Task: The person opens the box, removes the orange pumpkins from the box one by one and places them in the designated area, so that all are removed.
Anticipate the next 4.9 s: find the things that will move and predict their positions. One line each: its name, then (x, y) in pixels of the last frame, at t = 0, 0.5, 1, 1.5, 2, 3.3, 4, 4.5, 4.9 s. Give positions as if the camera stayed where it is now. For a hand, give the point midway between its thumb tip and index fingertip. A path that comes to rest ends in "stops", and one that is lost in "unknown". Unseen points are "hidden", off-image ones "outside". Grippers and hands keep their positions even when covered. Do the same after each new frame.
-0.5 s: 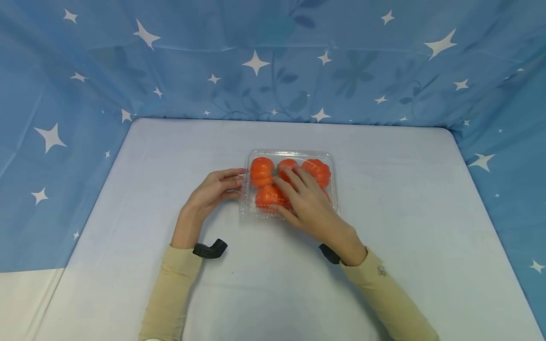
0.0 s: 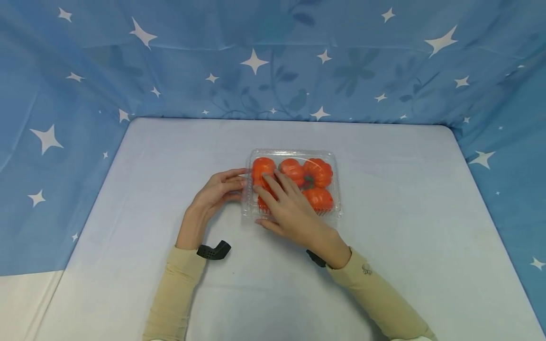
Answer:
right hand: (262, 204) (265, 200) (267, 200) (270, 204) (294, 203) (338, 200) (346, 180) (351, 148) (345, 134)

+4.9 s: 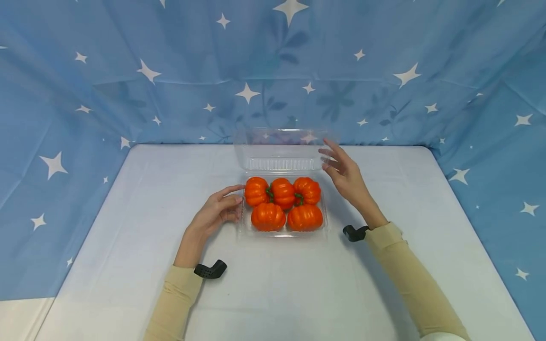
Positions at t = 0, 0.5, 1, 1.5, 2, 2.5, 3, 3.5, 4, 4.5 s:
clear plastic clamshell box: (283, 192) (280, 201) (279, 203) stops
small orange pumpkin: (307, 190) (307, 190) (307, 190) (307, 190) (307, 190) (307, 190) (296, 207) (295, 208) (297, 208) (300, 205)
right hand: (330, 153) (323, 155) (320, 163) (319, 169) (324, 171) (313, 196) (311, 208) (307, 211) (308, 210) (312, 205)

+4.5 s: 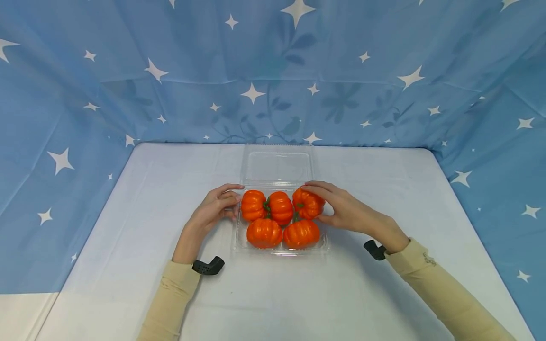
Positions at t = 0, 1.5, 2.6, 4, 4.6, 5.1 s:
small orange pumpkin: (308, 202) (325, 186) (344, 176) stops
right hand: (316, 204) (338, 186) (357, 174) stops

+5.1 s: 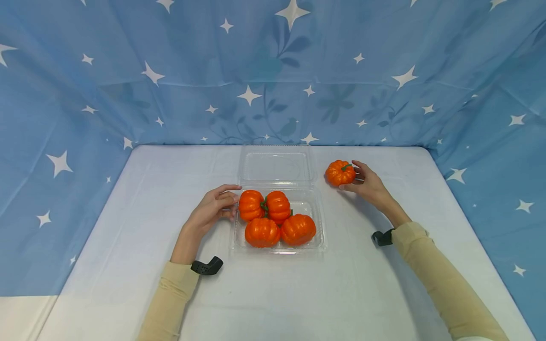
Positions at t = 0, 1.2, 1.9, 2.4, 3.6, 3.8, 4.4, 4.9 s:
right hand: (353, 173) (351, 180) (337, 190) (326, 197) (297, 201) (291, 202) (279, 205) (278, 209)

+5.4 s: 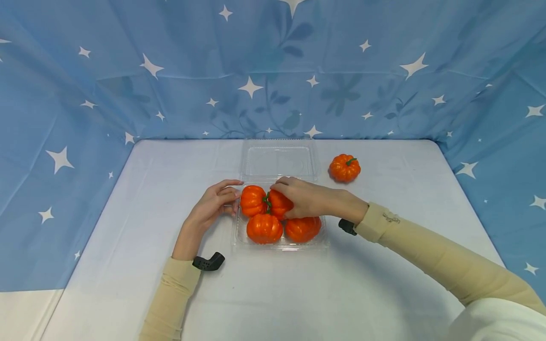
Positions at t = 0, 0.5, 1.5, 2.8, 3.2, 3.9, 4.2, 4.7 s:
small orange pumpkin: (281, 203) (285, 202) (302, 204) (296, 192) (297, 192) (296, 192) (297, 192) (302, 188)
right hand: (283, 205) (289, 204) (312, 203) (309, 192) (311, 191) (310, 191) (311, 191) (316, 189)

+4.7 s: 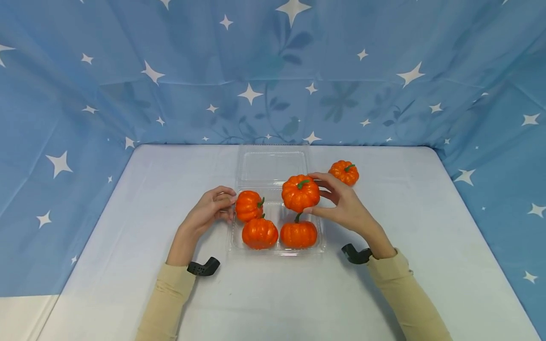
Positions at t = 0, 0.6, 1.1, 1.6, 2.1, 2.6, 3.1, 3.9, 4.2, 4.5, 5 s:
small orange pumpkin: (300, 193) (309, 187) (318, 183) (327, 180) (332, 181) (335, 184) (336, 189) (339, 185) stops
right hand: (314, 194) (323, 188) (331, 182) (340, 178) (346, 179) (348, 182) (347, 188) (352, 186) stops

